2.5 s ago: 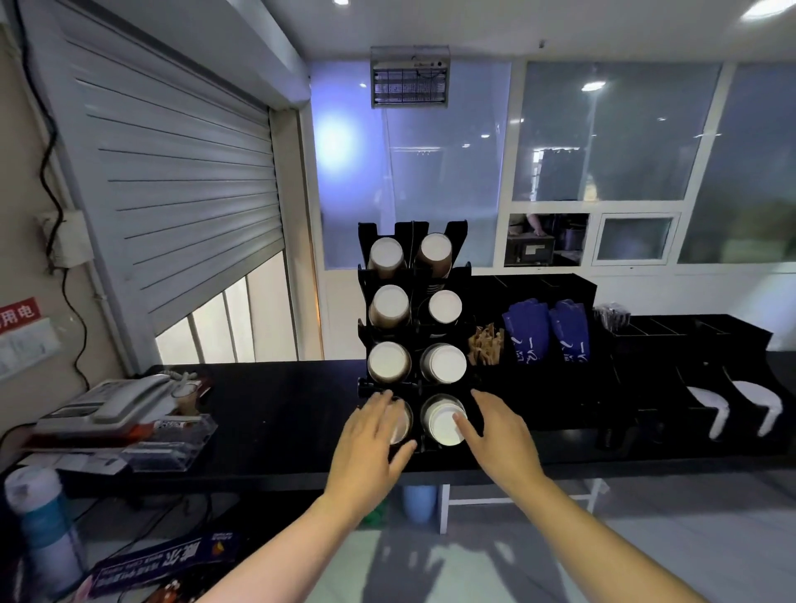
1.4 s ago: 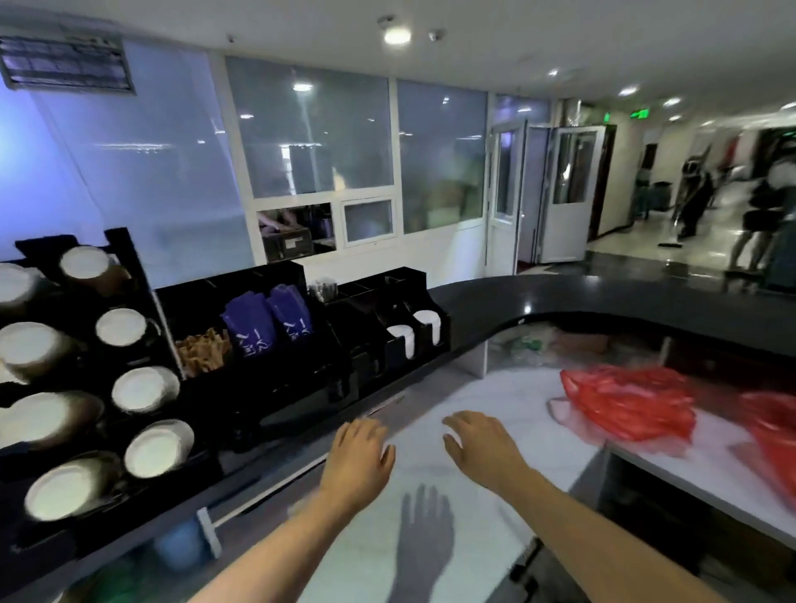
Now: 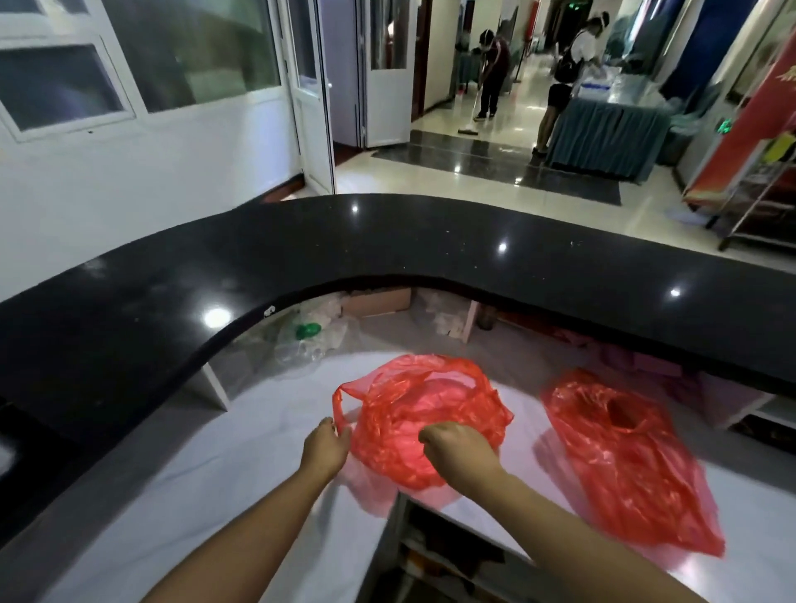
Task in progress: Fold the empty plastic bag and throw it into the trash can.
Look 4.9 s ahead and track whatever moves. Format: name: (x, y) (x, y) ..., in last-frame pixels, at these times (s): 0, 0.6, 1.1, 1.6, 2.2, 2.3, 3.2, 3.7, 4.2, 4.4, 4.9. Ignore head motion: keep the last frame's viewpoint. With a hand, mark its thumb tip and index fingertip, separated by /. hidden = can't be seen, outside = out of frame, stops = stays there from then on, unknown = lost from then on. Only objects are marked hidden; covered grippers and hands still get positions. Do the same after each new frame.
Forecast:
red plastic bag: (420, 416) (442, 397) (377, 348) (378, 350) (393, 379) (396, 398) (380, 453) (380, 463) (387, 468) (395, 473) (377, 462)
left hand: (346, 425)/(341, 429) (369, 395)/(375, 385) (292, 377)/(293, 375) (319, 377)/(320, 371) (323, 425)/(331, 430) (305, 446)/(309, 452) (297, 402)/(304, 380) (320, 392)/(325, 386) (311, 398)/(328, 397) (311, 412)/(324, 410) (266, 412)/(275, 408)
right hand: (432, 444)/(426, 444) (387, 362)/(382, 373) (388, 311)/(370, 323) (445, 370)/(426, 376) (491, 414)/(479, 415) (514, 424)/(497, 421) (440, 377)/(423, 360) (429, 377)/(415, 377) (435, 376)/(425, 378) (441, 379)/(434, 383) (483, 378)/(478, 384)

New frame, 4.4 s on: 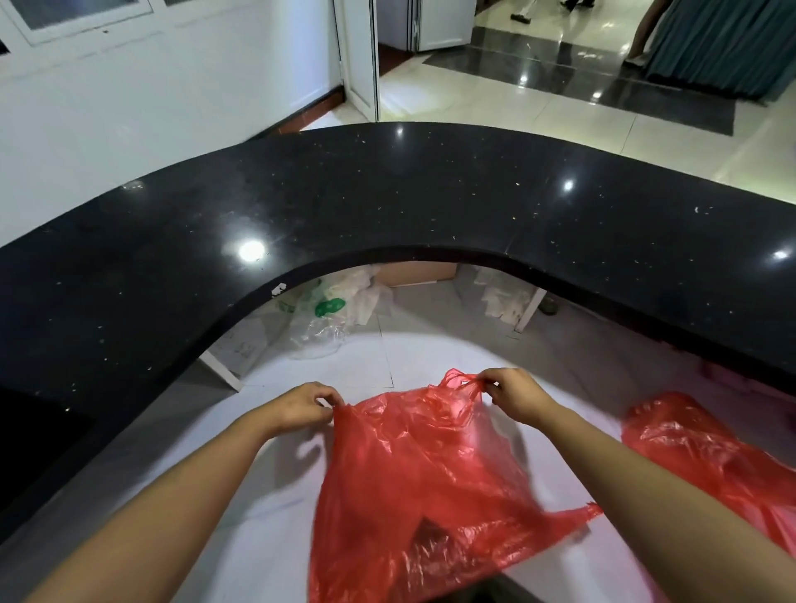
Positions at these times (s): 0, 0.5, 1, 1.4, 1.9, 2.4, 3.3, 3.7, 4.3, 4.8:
red plastic bag: (420, 497) (401, 480) (418, 475) (431, 484) (423, 459) (422, 449) (432, 440) (426, 443) (428, 455) (426, 455)
left hand: (325, 416)/(341, 415) (275, 410)/(285, 406) (329, 378)/(335, 382) (349, 394)/(352, 379) (316, 461)/(314, 467) (324, 377)/(315, 355) (381, 444)/(374, 409) (410, 465)/(400, 426) (400, 414)/(391, 385) (394, 403)/(383, 372)
right hand: (488, 385)/(478, 388) (542, 389)/(534, 395) (476, 370)/(472, 357) (373, 384)/(379, 387) (401, 339)/(402, 343) (464, 347)/(466, 337) (487, 432)/(488, 400) (445, 467)/(447, 428) (443, 414)/(443, 382) (450, 383)/(450, 357)

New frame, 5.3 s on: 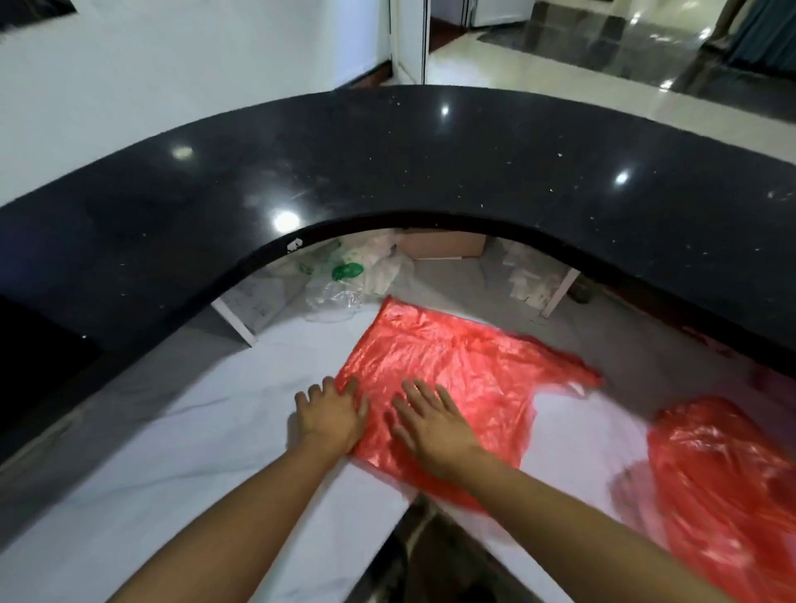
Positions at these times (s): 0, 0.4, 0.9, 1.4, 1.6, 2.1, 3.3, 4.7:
red plastic bag: (445, 392) (436, 410) (434, 442) (431, 455) (440, 466) (449, 487) (423, 464) (427, 436)
left hand: (363, 399)/(348, 387) (377, 480)/(378, 446) (370, 597)/(377, 507) (366, 571)/(371, 513) (367, 533)/(377, 506) (355, 513)/(355, 500) (374, 466)/(361, 424) (436, 546)/(446, 484)
right hand: (399, 425)/(398, 403) (435, 475)/(432, 442) (467, 546)/(456, 487) (454, 539)/(445, 522) (461, 514)/(456, 502) (419, 453)/(425, 447) (479, 453)/(484, 414) (499, 461)/(497, 432)

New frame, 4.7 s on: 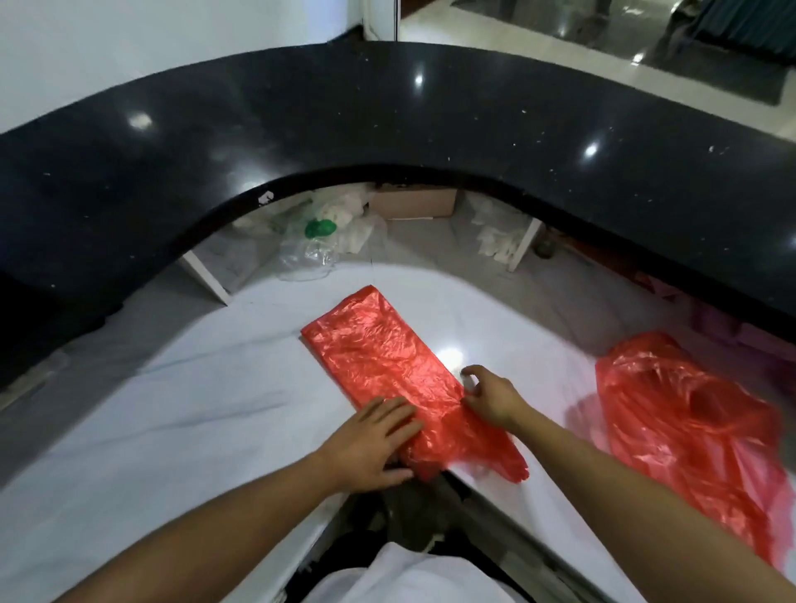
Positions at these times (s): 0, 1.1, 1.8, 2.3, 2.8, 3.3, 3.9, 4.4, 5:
red plastic bag: (400, 379) (364, 354) (361, 355) (364, 355) (365, 350) (371, 376) (391, 376) (396, 395) (408, 404)
left hand: (409, 471)/(418, 419) (351, 412)/(347, 401) (369, 429)/(373, 406) (354, 433)/(358, 397) (358, 413)/(363, 402) (361, 469)/(365, 407) (358, 385)/(355, 379) (399, 435)/(401, 382) (405, 429)/(417, 401)
right hand: (466, 398)/(465, 374) (423, 388)/(431, 398) (400, 407)/(390, 360) (409, 391)/(399, 360) (416, 430)/(403, 377) (428, 409)/(415, 393) (425, 357)/(428, 371) (433, 380)/(437, 387) (424, 394)/(431, 363)

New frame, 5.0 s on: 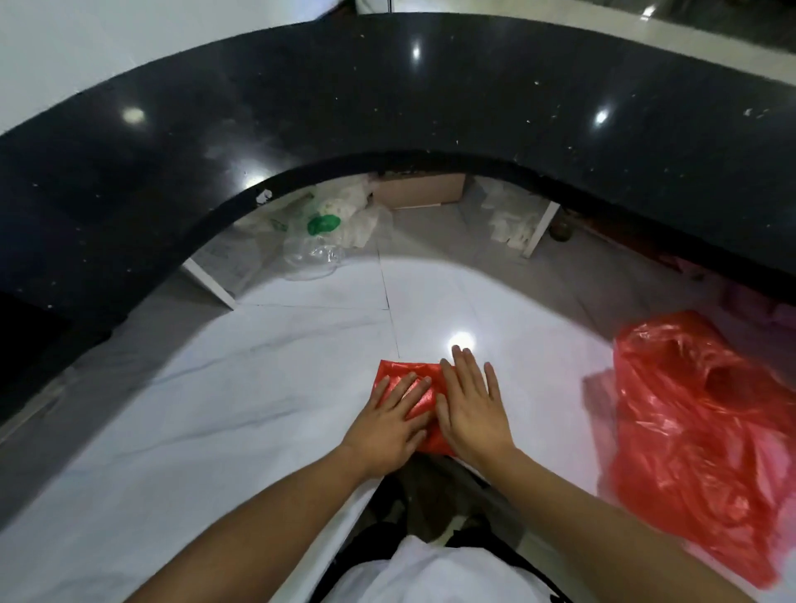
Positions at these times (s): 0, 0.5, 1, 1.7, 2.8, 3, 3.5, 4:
red plastic bag: (425, 405) (424, 406) (428, 407) (425, 412) (429, 386) stops
left hand: (424, 430)/(435, 401) (415, 407)/(418, 379) (419, 409)/(418, 370) (406, 449)/(408, 399) (428, 398)/(426, 365) (429, 403)/(420, 364) (416, 391)/(406, 356) (419, 392)/(407, 357)
right hand: (443, 395)/(447, 362) (432, 402)/(442, 370) (438, 406)/(446, 373) (451, 467)/(445, 408) (459, 388)/(472, 356) (427, 377)/(431, 350) stops

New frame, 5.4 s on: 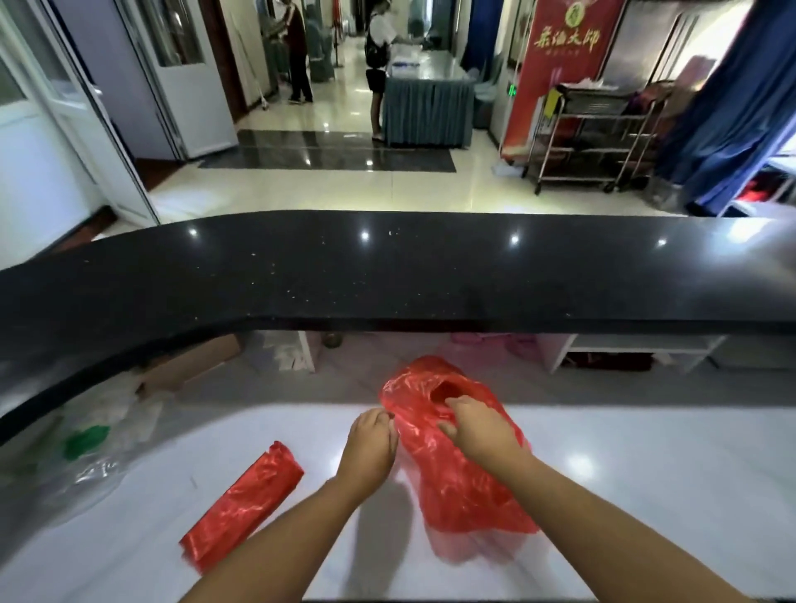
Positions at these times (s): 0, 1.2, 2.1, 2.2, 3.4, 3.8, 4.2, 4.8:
red plastic bag: (458, 448) (442, 414) (442, 420) (434, 427) (389, 463) (384, 470) (390, 482) (368, 486)
left hand: (388, 423)/(393, 437) (387, 418)/(399, 425) (455, 520)/(456, 504) (463, 525)/(440, 494) (322, 600)/(321, 574) outside/(304, 583) (333, 591)/(318, 579) (286, 602)/outside
right hand: (438, 422)/(445, 404) (504, 428)/(496, 432) (557, 458)/(549, 465) (549, 460)/(540, 465) (519, 487)/(506, 475) (523, 483)/(513, 486) (526, 511)/(512, 503) (516, 500)/(498, 474)

